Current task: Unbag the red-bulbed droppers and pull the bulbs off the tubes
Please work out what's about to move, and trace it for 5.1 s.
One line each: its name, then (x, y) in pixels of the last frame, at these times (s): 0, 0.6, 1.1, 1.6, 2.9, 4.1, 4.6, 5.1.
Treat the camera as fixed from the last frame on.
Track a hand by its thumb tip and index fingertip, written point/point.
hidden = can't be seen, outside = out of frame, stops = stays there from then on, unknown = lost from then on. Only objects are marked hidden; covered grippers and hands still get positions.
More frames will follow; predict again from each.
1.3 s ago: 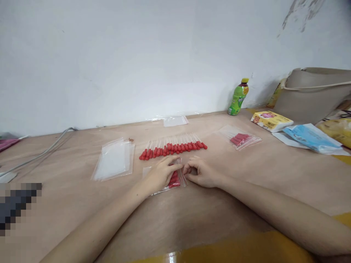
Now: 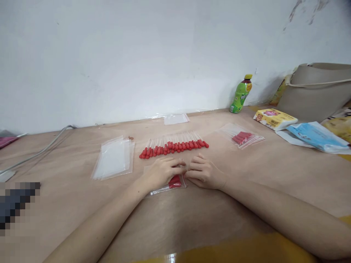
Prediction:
clear zip bag: (166, 178) (166, 177) (166, 180) (166, 176) (169, 171) stops
red-bulbed dropper: hidden hidden hidden hidden (179, 167) (200, 139) (198, 140) hidden
bunch of red-bulbed droppers: (173, 182) (173, 182) (174, 182) (173, 178) (174, 174) stops
left hand: (181, 173)/(188, 172) (181, 172)/(179, 172) (177, 168)/(177, 170) (177, 166)/(182, 164) (177, 183)/(174, 157) (177, 183)/(175, 159) (176, 182)/(173, 159) (174, 180)/(175, 162)
right hand: (187, 175)/(189, 178) (187, 173)/(189, 177) (187, 170)/(188, 174) (184, 168)/(184, 170) (177, 170)/(180, 164) (201, 142)/(198, 139) (201, 148)/(203, 150) (186, 175)/(181, 168)

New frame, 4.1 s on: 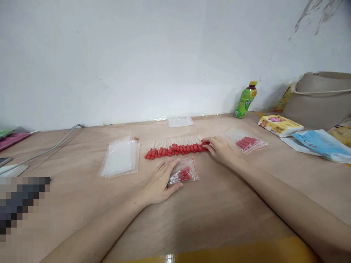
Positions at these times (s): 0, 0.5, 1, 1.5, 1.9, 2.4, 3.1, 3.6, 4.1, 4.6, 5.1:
bunch of red-bulbed droppers: (180, 175) (180, 175) (181, 175) (183, 175) (186, 172) (188, 173) (187, 174) (192, 168) (214, 138) (163, 148) (160, 149)
left hand: (181, 184)/(180, 161) (180, 183)/(178, 161) (178, 181)/(180, 164) (179, 181)/(181, 165) (176, 180)/(180, 164) (177, 181)/(180, 166) (177, 181)/(180, 164) (177, 181)/(180, 164) (177, 181)/(180, 165) (163, 163)/(161, 157) (153, 159)/(150, 152)
right hand: (206, 145)/(202, 142) (205, 151)/(207, 153) (190, 177)/(185, 170) (189, 182)/(188, 171) (193, 180)/(191, 169) (192, 173)/(190, 172) (194, 177)/(188, 167) (194, 173)/(190, 169) (215, 135)/(215, 133) (167, 143)/(163, 142) (159, 163)/(163, 137)

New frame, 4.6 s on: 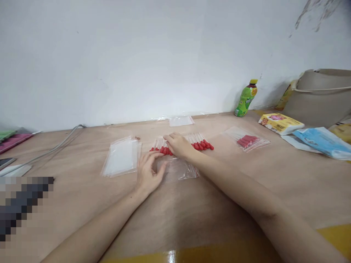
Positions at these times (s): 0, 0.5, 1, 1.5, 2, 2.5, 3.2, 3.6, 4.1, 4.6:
clear zip bag: (178, 169) (178, 169) (175, 167) (173, 167) (172, 167) (171, 168) (174, 171) (176, 172) (170, 180) (124, 156)
clear zip bag: (246, 139) (246, 139) (246, 139) (246, 139) (246, 139) (246, 139) (246, 139) (244, 137) (239, 138) (222, 149)
bunch of red-bulbed droppers: (164, 147) (161, 148) (166, 148) (159, 150) (157, 147) (154, 149) (153, 149) (153, 149) (153, 149) hidden
left hand: (164, 162)/(162, 156) (154, 158)/(151, 151) (164, 153)/(175, 151) (158, 147)/(163, 145) (162, 150)/(162, 144) (159, 151)/(160, 148) (174, 177)/(178, 162) (171, 168)/(171, 159) (166, 169)/(161, 170) (120, 156)/(113, 147)
right hand: (168, 142)/(164, 141) (160, 162)/(164, 136) (195, 171)/(194, 166) (194, 171)/(192, 168) (194, 171)/(192, 169) (193, 173)/(191, 170) (194, 178)/(193, 177) (230, 139)/(232, 136) (238, 139)/(242, 141) unknown

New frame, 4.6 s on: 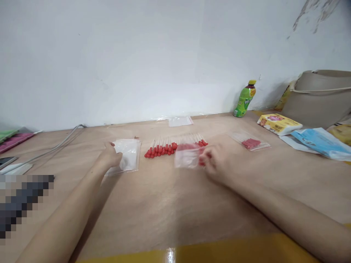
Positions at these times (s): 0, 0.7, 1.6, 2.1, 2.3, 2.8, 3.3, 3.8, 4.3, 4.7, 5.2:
clear zip bag: (221, 149) (176, 177) (173, 178) (174, 178) (174, 178) (174, 176) (179, 174) (180, 173) (180, 173) (176, 175) hidden
red-bulbed dropper: hidden hidden hidden hidden hidden hidden hidden (188, 166) (189, 164) (199, 157) (217, 133)
left hand: (120, 155)/(113, 146) (183, 194)/(188, 171) (186, 172)/(189, 172) (185, 172)/(182, 175) (184, 172)/(181, 175) (177, 167)/(182, 166) (179, 186)/(178, 163) (182, 184)/(182, 164) (182, 184)/(180, 162) (177, 187)/(177, 164) unknown

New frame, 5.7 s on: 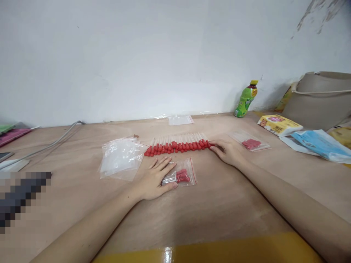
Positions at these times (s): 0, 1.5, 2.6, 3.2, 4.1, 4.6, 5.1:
bunch of red-bulbed droppers: (177, 177) (183, 175) (192, 168) (210, 134) (195, 141) (190, 143) (191, 143)
right hand: (212, 147)/(208, 143) (190, 178)/(187, 172) (198, 167)/(195, 164) (218, 128)/(215, 129) (194, 141)/(193, 142) (188, 143)/(184, 143) (193, 183)/(185, 173)

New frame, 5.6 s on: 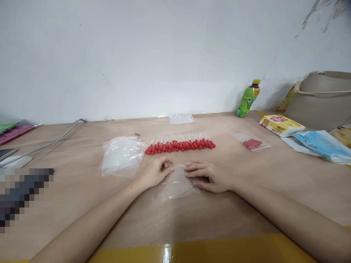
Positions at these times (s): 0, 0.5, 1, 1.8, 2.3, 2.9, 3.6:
clear zip bag: (177, 183) (134, 149) (120, 151) (118, 157) stops
clear zip bag: (251, 142) (253, 142) (245, 138) (175, 177) (178, 174) (177, 174) (175, 174)
left hand: (176, 168)/(173, 165) (124, 144)/(122, 146) (111, 147)/(109, 144) (157, 154)/(161, 151) (180, 185)/(186, 167) (187, 178)/(194, 162) (183, 174)/(192, 162)
right hand: (195, 185)/(185, 177) (229, 139)/(230, 136) (243, 142)/(246, 143) (183, 184)/(177, 181) (201, 167)/(198, 168) (196, 171)/(196, 168) (194, 171)/(190, 173)

